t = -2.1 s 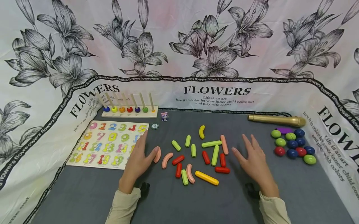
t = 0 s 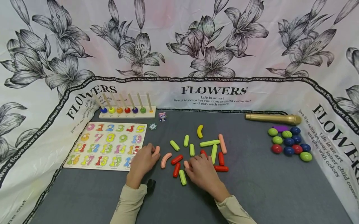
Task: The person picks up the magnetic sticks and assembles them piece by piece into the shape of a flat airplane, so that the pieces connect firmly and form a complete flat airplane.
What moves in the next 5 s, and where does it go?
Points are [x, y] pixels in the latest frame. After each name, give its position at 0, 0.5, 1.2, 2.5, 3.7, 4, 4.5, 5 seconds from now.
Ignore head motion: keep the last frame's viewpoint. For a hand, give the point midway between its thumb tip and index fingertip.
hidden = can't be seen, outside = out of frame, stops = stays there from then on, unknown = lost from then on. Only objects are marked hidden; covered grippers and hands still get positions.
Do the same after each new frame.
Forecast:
pink curved magnetic stick: [157, 150] [160, 141] [179, 143] [187, 154] [180, 169] [161, 161] [150, 154] [155, 152]
pink curved magnetic stick: [187, 166] [196, 150] [208, 140] [199, 146] [183, 151] [162, 140] [150, 136] [155, 135]
short red magnetic stick: [177, 160] [177, 160] [177, 160] [177, 160] [177, 160] [177, 160] [175, 160] [177, 152]
long yellow magnetic stick: hidden [212, 180] [212, 162] [224, 186] [224, 194] stops
left hand: [160, 153] [165, 143] [182, 145] [192, 151] [184, 155] [164, 146] [152, 140] [156, 138]
right hand: [192, 169] [198, 152] [212, 141] [205, 145] [190, 148] [187, 147] [179, 159] [182, 153]

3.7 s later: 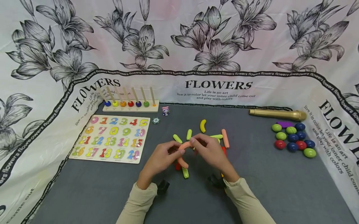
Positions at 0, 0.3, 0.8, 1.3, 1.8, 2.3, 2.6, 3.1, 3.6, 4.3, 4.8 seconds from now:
pink curved magnetic stick: [182, 162] [164, 154] [154, 147] [158, 145] stops
pink curved magnetic stick: [186, 145] [165, 134] [153, 129] [157, 128] stops
short red magnetic stick: [180, 153] [180, 153] [178, 153] [179, 146] [173, 129] [170, 128] [170, 128] [174, 126] [172, 125] [170, 126] [169, 126]
left hand: [187, 149] [167, 139] [155, 133] [159, 132] stops
right hand: [192, 142] [190, 141] [182, 152] [184, 147] [177, 131] [175, 129] [174, 129] [177, 128] [174, 126] stops

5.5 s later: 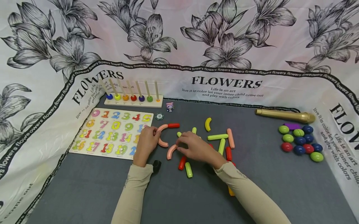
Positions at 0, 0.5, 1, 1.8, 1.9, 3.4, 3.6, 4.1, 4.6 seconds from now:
pink curved magnetic stick: [171, 151] [171, 151] [171, 151] [171, 151] [171, 151] [171, 151] [171, 151] [171, 151] [173, 158]
short red magnetic stick: [182, 163] [181, 163] [178, 158] [172, 136] [171, 138] [172, 142] [173, 143] stops
left hand: [163, 131] [165, 132] [165, 134] [168, 145] stops
right hand: [180, 148] [185, 164] [182, 160] [174, 137] [173, 139] [174, 144] [175, 146] [175, 148] [180, 149]

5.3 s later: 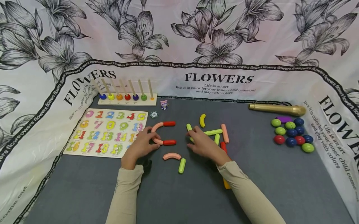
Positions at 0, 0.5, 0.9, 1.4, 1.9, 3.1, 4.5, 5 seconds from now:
red magnetic ball: [279, 139] [279, 139] [279, 139] [279, 139] [279, 139] [275, 141] [202, 124] [184, 121]
short green magnetic stick: [192, 140] [197, 144] stops
left hand: [163, 143] [164, 139] [165, 135] [164, 133] [165, 132] [174, 124] stops
right hand: [189, 141] [198, 138] [205, 135] [205, 134] [212, 132] [273, 139] [203, 125] [184, 121]

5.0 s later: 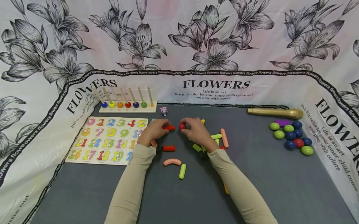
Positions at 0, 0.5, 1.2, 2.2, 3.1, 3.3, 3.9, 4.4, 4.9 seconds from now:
left hand: [173, 129] [172, 129] [173, 130] [177, 146] [173, 150] stops
right hand: [184, 126] [179, 127] [183, 128] [238, 133] [306, 147] [307, 148] [312, 145] [310, 143] [313, 141]

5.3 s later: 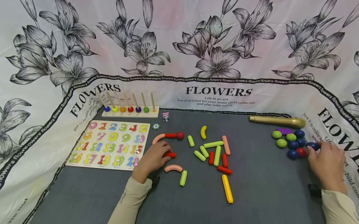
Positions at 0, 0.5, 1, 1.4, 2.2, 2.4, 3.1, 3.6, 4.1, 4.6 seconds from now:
pink curved magnetic stick: [173, 167] [173, 167] [173, 167] [173, 167] [173, 167] [173, 167] [173, 167] [173, 167] [173, 166] [181, 164]
blue magnetic ball: [312, 146] [284, 143] [256, 140] [230, 138] [189, 147] [185, 148] [181, 153] stops
right hand: [316, 146] [287, 142] [257, 139] [231, 138] [191, 147] [187, 149] [182, 152] [184, 159] [182, 167] [190, 165]

